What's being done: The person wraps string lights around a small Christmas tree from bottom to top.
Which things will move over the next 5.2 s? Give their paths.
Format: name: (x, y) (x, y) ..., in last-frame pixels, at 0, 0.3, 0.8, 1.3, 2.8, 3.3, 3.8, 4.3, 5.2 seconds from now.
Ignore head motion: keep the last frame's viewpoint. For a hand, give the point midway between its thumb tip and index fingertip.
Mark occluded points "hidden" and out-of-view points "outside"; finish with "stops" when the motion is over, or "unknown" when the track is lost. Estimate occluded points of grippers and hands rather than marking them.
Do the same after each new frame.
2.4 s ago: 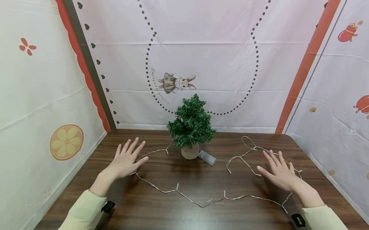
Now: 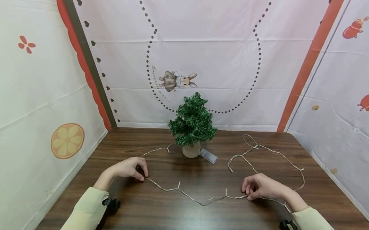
white string lights: (227, 195) (227, 195) (232, 178) (229, 166) (244, 136) (248, 132) (251, 137) (253, 141) (252, 141)
left hand: (143, 179) (141, 180) (142, 169) (143, 157) (144, 125) (154, 114) (167, 114) (174, 117) (172, 115)
right hand: (244, 197) (246, 198) (252, 182) (263, 166) (307, 139) (313, 127) (307, 120) (305, 119) (298, 121)

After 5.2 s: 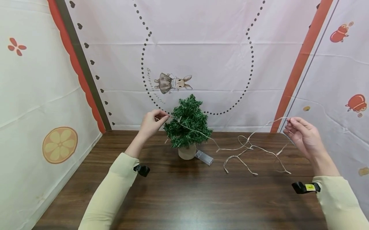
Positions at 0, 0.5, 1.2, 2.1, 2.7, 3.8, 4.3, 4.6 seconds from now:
white string lights: (247, 142) (244, 144) (241, 140) (232, 131) (227, 115) (219, 95) (218, 98) (209, 98)
left hand: (167, 117) (195, 123) (238, 123) (245, 119) (228, 101) (197, 82) (181, 83) (171, 87)
right hand: (290, 121) (282, 123) (272, 124) (259, 126) (270, 125) (270, 118) (258, 113) (253, 111)

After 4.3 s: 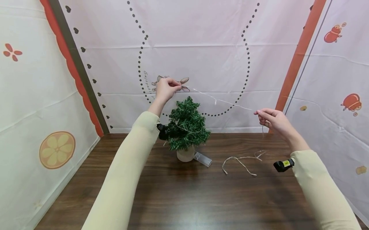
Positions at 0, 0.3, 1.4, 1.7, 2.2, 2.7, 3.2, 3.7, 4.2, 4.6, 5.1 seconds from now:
white string lights: (215, 99) (206, 99) (197, 97) (194, 101) (194, 112) (193, 107) (196, 120) (196, 132) (203, 132) (209, 133) (209, 135)
left hand: (178, 85) (168, 90) (155, 95) (153, 99) (149, 110) (149, 105) (149, 115) (154, 126) (160, 127) (166, 126) (172, 121)
right hand: (255, 114) (250, 111) (242, 103) (241, 106) (239, 119) (240, 109) (240, 123) (245, 134) (258, 134) (266, 128) (263, 123)

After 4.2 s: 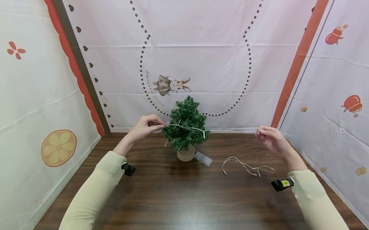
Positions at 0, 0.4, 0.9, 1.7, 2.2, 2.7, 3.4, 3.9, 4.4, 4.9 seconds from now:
white string lights: (204, 132) (210, 133) (210, 135) (216, 136) (224, 135) (220, 132) (212, 106) (204, 106) (200, 111) (198, 115)
left hand: (161, 127) (167, 125) (174, 120) (235, 120) (244, 123) (235, 117) (212, 91) (199, 85) (185, 87) (172, 95)
right hand: (258, 134) (266, 128) (264, 124) (255, 121) (252, 121) (250, 123) (259, 119) (261, 117) (265, 114) (257, 108)

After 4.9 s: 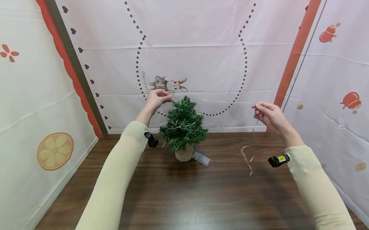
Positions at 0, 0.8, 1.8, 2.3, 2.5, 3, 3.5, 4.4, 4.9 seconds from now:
white string lights: (195, 115) (194, 115) (194, 115) (194, 115) (194, 115) (194, 115) (193, 111) (193, 126) (195, 128)
left hand: (169, 96) (163, 98) (161, 96) (157, 99) (156, 99) (155, 105) (153, 115) (158, 124) (168, 128)
right hand: (253, 107) (246, 97) (241, 87) (243, 91) (243, 90) (245, 98) (246, 114) (253, 126) (258, 127)

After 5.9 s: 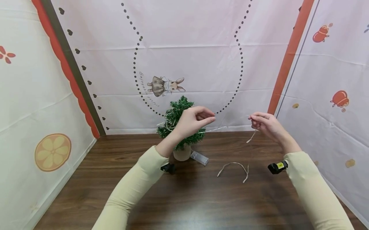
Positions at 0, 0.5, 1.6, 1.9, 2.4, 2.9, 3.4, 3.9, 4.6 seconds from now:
white string lights: (199, 132) (185, 131) (197, 128) (194, 125) (193, 124) (190, 125) (188, 125) stops
left hand: (213, 118) (234, 117) (215, 103) (206, 98) (195, 89) (181, 88) (172, 93) (165, 97) (161, 99)
right hand: (249, 118) (246, 118) (243, 121) (248, 120) (259, 118) (254, 114) (240, 105) (231, 95) (227, 92)

